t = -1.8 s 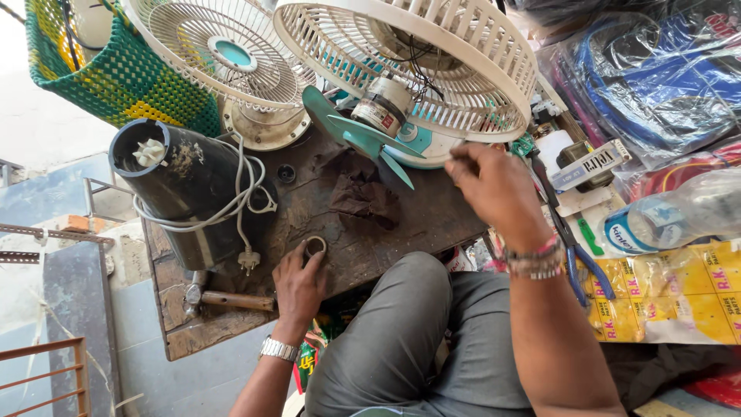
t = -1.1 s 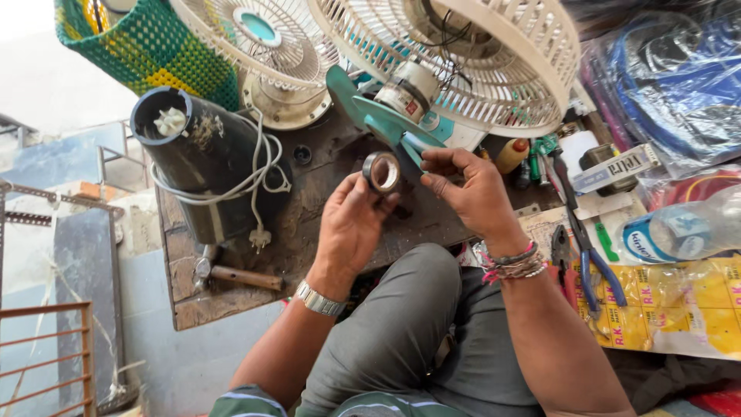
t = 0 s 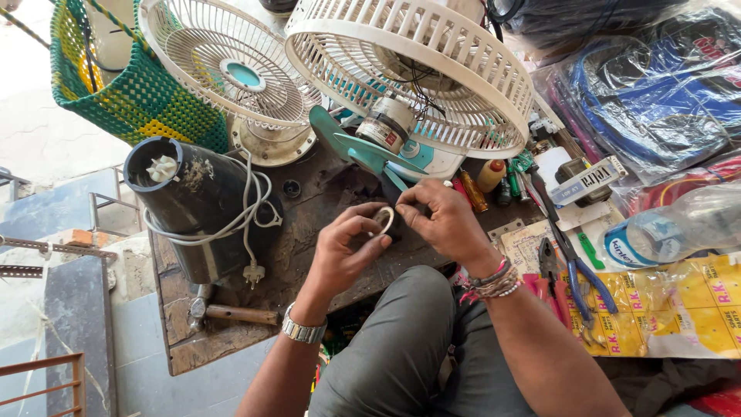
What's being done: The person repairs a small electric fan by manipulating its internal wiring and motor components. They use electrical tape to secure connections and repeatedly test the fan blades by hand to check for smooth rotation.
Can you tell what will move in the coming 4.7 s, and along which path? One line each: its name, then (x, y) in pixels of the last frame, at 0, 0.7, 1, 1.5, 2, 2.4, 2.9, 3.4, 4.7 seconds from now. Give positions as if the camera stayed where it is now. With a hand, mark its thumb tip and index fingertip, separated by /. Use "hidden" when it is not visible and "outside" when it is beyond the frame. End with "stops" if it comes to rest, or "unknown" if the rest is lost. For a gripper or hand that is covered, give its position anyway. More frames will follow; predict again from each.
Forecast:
black electrical tape roll: (383, 220) (334, 222) (306, 209) (312, 215) (316, 221) (319, 225) (333, 233) stops
short strip of black tape: hidden (377, 209) (363, 211) (371, 224) (387, 254) (414, 199) (441, 143) (459, 132) (418, 83)
left hand: (387, 242)/(380, 234) (351, 233)/(339, 225) (328, 212)/(322, 201) (349, 232)/(345, 223) (381, 269)/(380, 263) (328, 227)/(323, 217) (340, 145)/(330, 136) (431, 86)/(424, 83) (400, 98)/(404, 92)
right hand: (402, 211)/(403, 204) (405, 207)/(406, 207) (401, 211)/(399, 212) (364, 256)/(365, 207) (396, 266)/(404, 274) (403, 282)/(397, 253) (450, 162)/(458, 133) (451, 154)/(464, 125) (416, 99)/(433, 68)

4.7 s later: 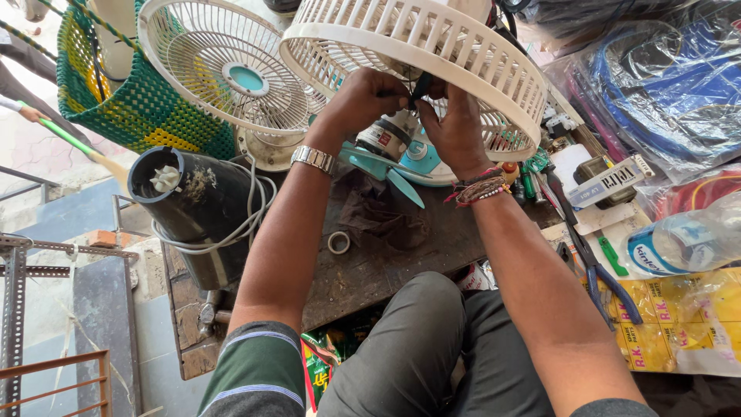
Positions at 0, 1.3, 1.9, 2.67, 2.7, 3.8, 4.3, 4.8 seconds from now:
short strip of black tape: (421, 87) (408, 92) (407, 97) (406, 104) (406, 104) (414, 102) (407, 100) hidden
right hand: (420, 104)/(437, 71) (416, 95)/(416, 77) (414, 115)/(414, 100) (414, 111)/(417, 101) (414, 113)/(415, 103) (425, 101)/(421, 89) (421, 106)/(418, 96) (416, 108)/(415, 95)

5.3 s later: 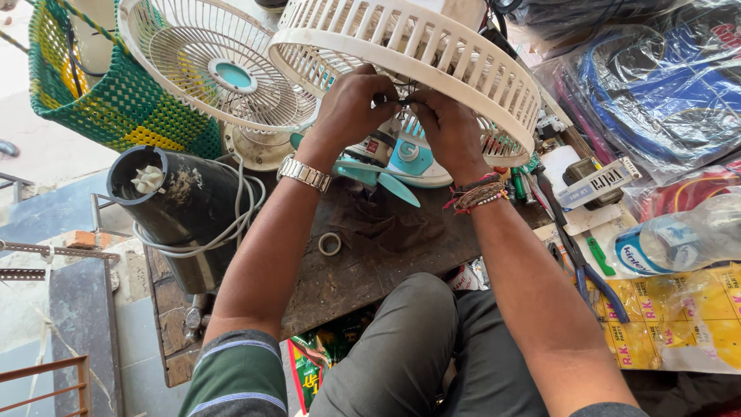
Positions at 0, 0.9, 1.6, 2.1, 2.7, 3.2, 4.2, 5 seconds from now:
left hand: (394, 107)/(392, 97) (404, 96)/(399, 84) (395, 111)/(391, 107) (399, 101)/(410, 81) (403, 95)/(399, 84) (406, 92)/(399, 82) (407, 97)/(398, 91) (406, 101)/(407, 88)

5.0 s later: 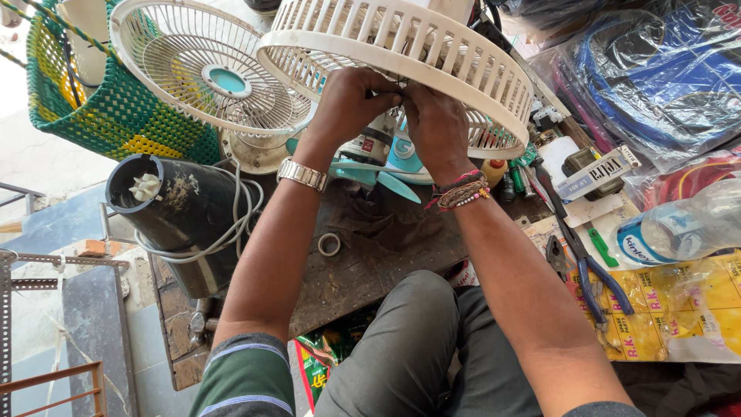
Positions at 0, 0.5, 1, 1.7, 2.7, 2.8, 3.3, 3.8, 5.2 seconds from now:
fan motor with teal blades: (364, 154) (364, 154) (364, 154) (364, 154) (364, 154) (364, 154) (364, 154) (364, 154) (388, 151)
left hand: (396, 99)/(397, 86) (390, 92)/(387, 92) (381, 79)/(382, 87) (390, 90)/(384, 91) (397, 92)/(400, 88) (401, 87)/(401, 80) (387, 85)/(385, 83) (280, 147)/(269, 137) (404, 181)/(356, 157)
right hand: (405, 101)/(405, 90) (403, 97)/(404, 89) (395, 106)/(395, 81) (397, 100)/(400, 94) (406, 99)/(409, 92) (405, 98)/(408, 90) (431, 166)/(429, 144) (410, 168)/(413, 164) (461, 209)/(473, 186)

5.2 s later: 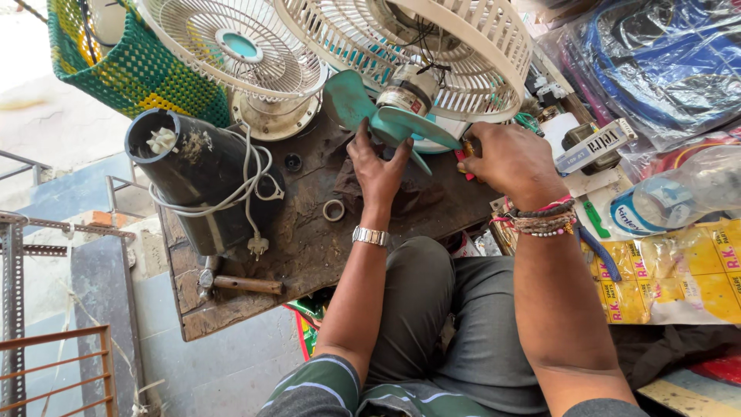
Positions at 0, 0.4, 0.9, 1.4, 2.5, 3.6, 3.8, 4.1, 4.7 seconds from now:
black electrical tape roll: (333, 210) (333, 210) (333, 210) (334, 208) (385, 174) (382, 186) (384, 186) (381, 187) (457, 96)
left hand: (408, 141)/(364, 118) (404, 141)/(354, 117) (351, 212)/(327, 186) (343, 222)/(334, 208) (376, 190)/(371, 167) (364, 183)/(356, 160) (367, 187)/(369, 179) (363, 179)/(364, 176) (408, 39)/(398, 42)
right hand: (462, 166)/(475, 145) (459, 163)/(471, 135) (416, 233)/(413, 205) (406, 229)/(404, 208) (384, 198)/(386, 178) (383, 210)/(383, 193) (383, 210)/(385, 194) (384, 216)/(390, 194) (454, 90)/(451, 101)

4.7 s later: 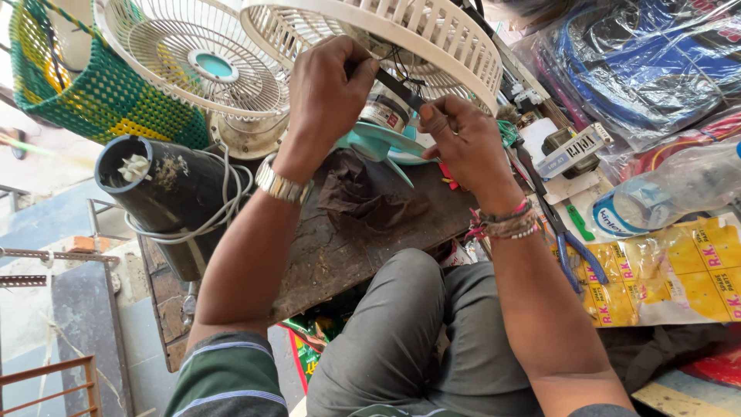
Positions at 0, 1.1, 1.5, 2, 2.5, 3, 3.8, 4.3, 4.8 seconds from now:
fan motor with teal blades: (380, 125) (380, 125) (380, 125) (380, 125) (380, 125) (370, 122) (367, 122) (364, 122) (353, 122)
left hand: (374, 61)/(365, 63) (354, 84)/(350, 84) (351, 84)/(348, 86) (356, 94)/(350, 86) (349, 92)/(344, 89) (369, 107)/(341, 97) (360, 100)/(350, 101) (353, 98)/(353, 97) (294, 118)/(286, 104)
right hand: (423, 109)/(422, 119) (417, 104)/(428, 125) (413, 105)/(427, 124) (413, 114)/(420, 130) (406, 120)/(417, 129) (404, 119)/(413, 132) (394, 118)/(403, 133) (393, 118)/(400, 129) (390, 119)/(396, 124)

